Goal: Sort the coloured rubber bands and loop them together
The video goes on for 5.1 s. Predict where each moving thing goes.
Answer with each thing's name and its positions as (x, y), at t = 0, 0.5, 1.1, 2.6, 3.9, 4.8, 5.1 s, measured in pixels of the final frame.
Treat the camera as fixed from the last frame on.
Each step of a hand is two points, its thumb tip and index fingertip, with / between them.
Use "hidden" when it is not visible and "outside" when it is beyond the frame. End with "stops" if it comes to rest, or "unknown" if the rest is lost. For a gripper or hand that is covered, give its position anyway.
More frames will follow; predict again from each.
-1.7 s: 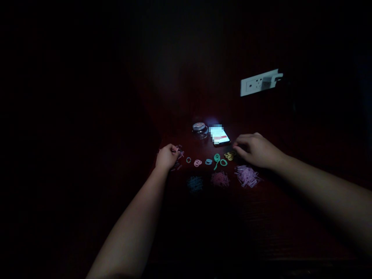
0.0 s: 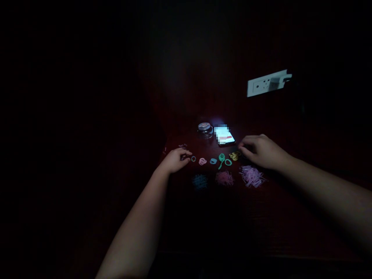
left hand: (189, 159)/(192, 155) (185, 164)/(179, 151) (183, 154)/(186, 151) (180, 151)/(180, 150) stops

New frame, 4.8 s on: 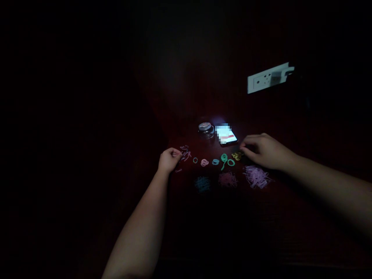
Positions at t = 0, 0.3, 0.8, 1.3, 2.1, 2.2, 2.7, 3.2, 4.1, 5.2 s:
left hand: (182, 155)/(180, 154) (182, 154)/(182, 153) (179, 153)/(180, 154) (174, 152)/(173, 153) (174, 164)/(175, 163) (174, 165)/(175, 164) (173, 162)/(174, 163) (172, 158)/(174, 158) (182, 155)/(183, 155) (182, 150)/(184, 151)

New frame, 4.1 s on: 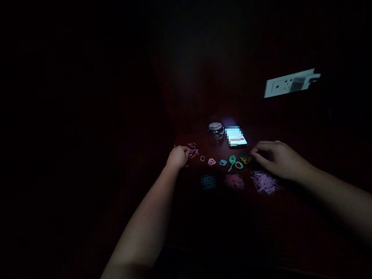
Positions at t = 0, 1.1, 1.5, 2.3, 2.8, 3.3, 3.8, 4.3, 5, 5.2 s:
small bunch of blue rubber bands: hidden hidden (222, 154) (220, 159) (216, 169) (213, 174) (221, 161) (221, 163) (213, 172) hidden
left hand: (189, 151)/(190, 152) (190, 147)/(192, 148) (219, 156)/(219, 154) (218, 159)/(217, 156) (210, 156)/(210, 154) (210, 158)/(211, 156) (220, 163)/(217, 159) (222, 167)/(216, 161) (209, 179)/(207, 174) (208, 182)/(210, 175)
right hand: (252, 154)/(252, 157) (252, 154)/(252, 157) (229, 161)/(224, 156) (224, 161)/(224, 164) (223, 171)/(222, 174) (219, 177)/(217, 180) (223, 167)/(220, 161) (224, 165)/(221, 162) (219, 176)/(217, 178) (220, 173)/(218, 174)

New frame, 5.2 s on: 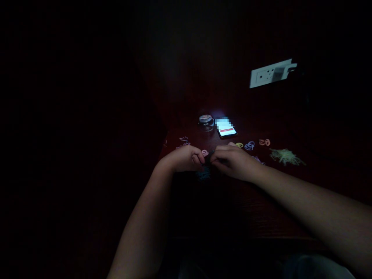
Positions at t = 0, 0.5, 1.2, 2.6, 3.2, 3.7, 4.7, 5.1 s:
pink hair tie: hidden hidden hidden hidden (178, 141) (198, 144) (205, 149) (205, 150)
left hand: (203, 172)/(204, 165) (176, 140)/(180, 142) (174, 155)/(176, 151) (177, 151)/(183, 148) (179, 142)/(181, 139) (201, 141)/(190, 142) (175, 156)/(176, 154) (179, 155)/(179, 154)
right hand: (214, 163)/(212, 164) (218, 154)/(215, 156) (190, 141)/(188, 143) (188, 147)/(187, 148) (193, 138)/(191, 140) (202, 146)/(198, 143) (207, 146)/(203, 147) (192, 149)/(192, 148)

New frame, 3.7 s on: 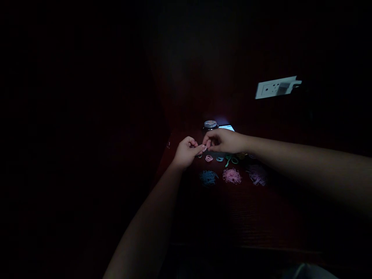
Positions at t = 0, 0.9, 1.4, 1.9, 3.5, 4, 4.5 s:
pink hair tie: (205, 148) (208, 154) stops
small bunch of purple rubber bands: hidden hidden hidden hidden hidden (186, 145) (202, 142)
left hand: (206, 146)/(195, 145) (177, 159)/(178, 157) (181, 158)/(181, 157) (177, 156)/(178, 157) (174, 159)/(175, 156) (177, 160)/(176, 160) (202, 144)/(200, 144)
right hand: (208, 151)/(204, 148) (211, 151)/(206, 152) (195, 153)/(194, 152) (196, 148)/(194, 149) (184, 154)/(182, 157) (187, 148)/(185, 150) (201, 141)/(202, 141)

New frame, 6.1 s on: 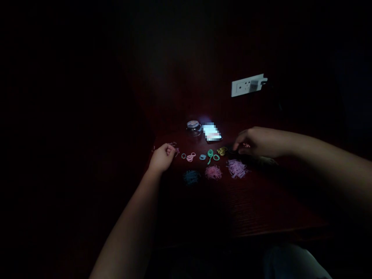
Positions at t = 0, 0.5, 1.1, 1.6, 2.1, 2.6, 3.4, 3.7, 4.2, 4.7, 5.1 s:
left hand: (175, 150)/(175, 152) (167, 154)/(169, 150) (171, 152)/(171, 150) (162, 153)/(161, 145) (160, 154)/(161, 146) (163, 155)/(160, 147) (160, 153)/(160, 145) (162, 151)/(164, 147) (173, 151)/(173, 149) (169, 151)/(170, 152) (165, 151)/(167, 149)
right hand: (238, 153)/(235, 153) (221, 151)/(221, 154) (216, 147)/(217, 150) (177, 144)/(179, 143) (177, 144)/(175, 145) (177, 146)/(175, 146) (179, 145)/(178, 144) (179, 145)/(177, 144) (177, 146)/(176, 145) (179, 143)/(176, 145) (180, 143)/(177, 146)

